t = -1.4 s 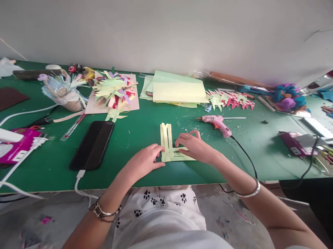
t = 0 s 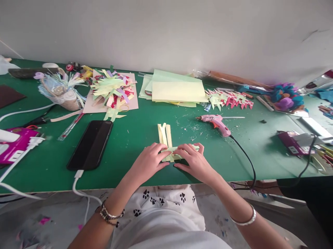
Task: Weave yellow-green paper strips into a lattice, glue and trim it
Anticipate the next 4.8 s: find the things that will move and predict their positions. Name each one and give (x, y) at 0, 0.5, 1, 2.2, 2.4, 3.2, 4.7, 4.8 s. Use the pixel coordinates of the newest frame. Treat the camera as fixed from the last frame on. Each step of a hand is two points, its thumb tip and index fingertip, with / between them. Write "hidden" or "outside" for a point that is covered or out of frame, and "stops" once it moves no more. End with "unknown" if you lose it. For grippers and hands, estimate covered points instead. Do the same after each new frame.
left hand: (168, 162)/(172, 154) (168, 160)/(173, 154) (167, 161)/(171, 156) (168, 161)/(173, 154) (169, 163)/(174, 149) (163, 157)/(169, 143) (170, 176)/(172, 154) (171, 178)/(172, 153)
right hand: (176, 161)/(175, 155) (173, 159)/(173, 154) (173, 158)/(172, 160) stops

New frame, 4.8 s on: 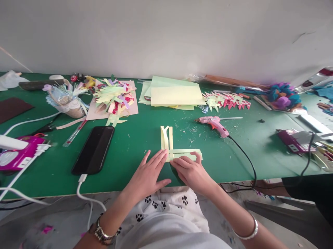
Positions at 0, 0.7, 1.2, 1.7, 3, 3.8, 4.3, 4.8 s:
left hand: (171, 179)/(171, 155) (166, 160)/(170, 159) (164, 160)/(169, 159) (163, 160)/(170, 159) (163, 165)/(171, 157) (166, 162)/(168, 162) (170, 165)/(167, 162) (166, 163)/(169, 162)
right hand: (180, 166)/(172, 164) (179, 163)/(169, 159) (168, 136)/(169, 137) (166, 128)/(168, 129) (166, 127)/(166, 126) (174, 161)/(171, 152) (174, 162)/(171, 154) (173, 160)/(171, 156)

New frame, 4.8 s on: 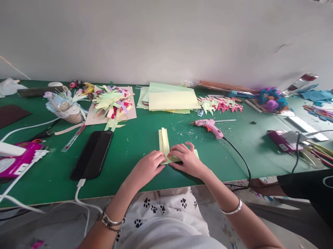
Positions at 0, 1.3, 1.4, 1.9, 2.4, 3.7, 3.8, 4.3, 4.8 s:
left hand: (165, 165)/(167, 164) (129, 79)/(145, 82) (123, 75)/(133, 74) (128, 95)/(133, 97) (140, 98)/(142, 100) (185, 158)/(184, 155) (184, 156)/(183, 155) (178, 151)/(178, 152) (172, 152)/(172, 150)
right hand: (171, 162)/(170, 158) (136, 191)/(140, 177) (132, 193)/(139, 174) (138, 167)/(141, 156) (135, 156)/(135, 153) (214, 132)/(215, 131) stops

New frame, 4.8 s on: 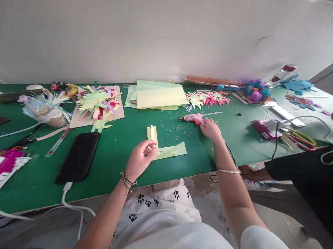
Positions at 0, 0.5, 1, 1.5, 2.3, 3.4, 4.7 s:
pink hot glue gun: (197, 119) (198, 119) (198, 119) (197, 118) (198, 119) (198, 119) (180, 148)
left hand: (158, 148)/(158, 147) (169, 157)/(165, 154) (172, 157)/(165, 155) (173, 154)/(166, 154) (164, 153)/(166, 153) (160, 155)/(161, 159) (145, 152)/(150, 156)
right hand: (201, 125)/(202, 124) (202, 125)/(202, 124) (202, 125)/(202, 124) (201, 125)/(202, 124) (202, 125)/(202, 124) (202, 125)/(202, 124) (184, 159)/(189, 149)

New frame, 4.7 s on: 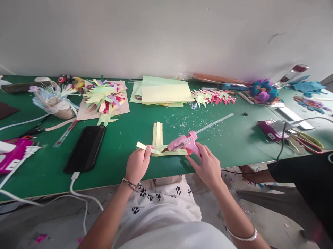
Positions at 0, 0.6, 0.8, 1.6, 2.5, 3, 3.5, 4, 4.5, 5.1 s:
pink hot glue gun: (187, 142) (184, 143) (185, 143) (197, 144) (213, 146) (230, 145) (196, 112) (195, 116) stops
left hand: (150, 146)/(154, 151) (150, 146)/(153, 151) (150, 146)/(154, 151) (150, 146)/(154, 150) (149, 146)/(154, 150) (149, 147)/(153, 151) (150, 147)/(153, 151) (154, 151)/(152, 157) (163, 158)/(156, 152) (161, 162)/(158, 155)
right hand: (189, 155)/(194, 146) (190, 156)/(190, 147) (192, 155)/(192, 147) (204, 155)/(203, 148) (221, 159)/(221, 150) (230, 159)/(236, 149) (196, 120)/(200, 116) (145, 157)/(146, 149) (173, 137)/(164, 145) (185, 146)/(183, 147)

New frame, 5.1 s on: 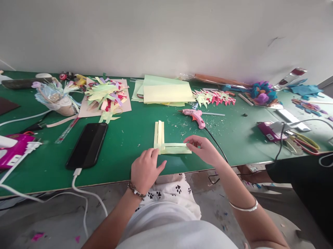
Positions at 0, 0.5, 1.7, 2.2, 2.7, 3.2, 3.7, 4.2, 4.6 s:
left hand: (163, 160)/(159, 153) (165, 166)/(162, 155) (168, 167)/(161, 153) (169, 167)/(163, 153) (169, 168)/(163, 153) (169, 167)/(163, 153) (169, 168)/(163, 153) (169, 168)/(164, 152) (163, 164)/(163, 153)
right hand: (187, 144)/(184, 145) (189, 149)/(185, 148) (190, 149)/(187, 150) (175, 159)/(171, 152) (176, 161)/(174, 153) (189, 159)/(185, 153) (195, 159)/(191, 154) (176, 165)/(174, 155) (176, 162)/(175, 153)

